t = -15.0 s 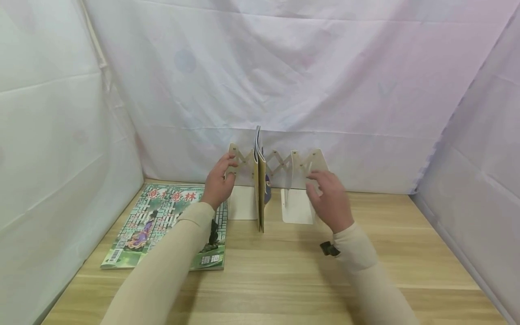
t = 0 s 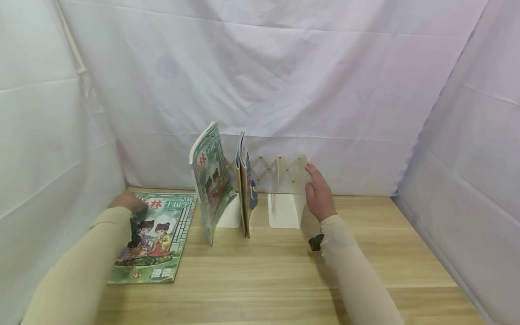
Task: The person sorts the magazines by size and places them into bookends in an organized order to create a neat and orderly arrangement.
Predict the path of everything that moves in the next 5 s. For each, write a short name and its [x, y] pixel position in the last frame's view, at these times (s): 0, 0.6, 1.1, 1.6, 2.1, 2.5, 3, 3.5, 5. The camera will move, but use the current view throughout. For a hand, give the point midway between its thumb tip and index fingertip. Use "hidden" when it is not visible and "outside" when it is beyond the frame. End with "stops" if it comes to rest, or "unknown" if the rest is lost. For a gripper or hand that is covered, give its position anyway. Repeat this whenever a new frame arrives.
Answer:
green illustrated magazine: [146, 237] [147, 235] [145, 233] [143, 231] [140, 229] [138, 228] [136, 227] [135, 225] [127, 217]

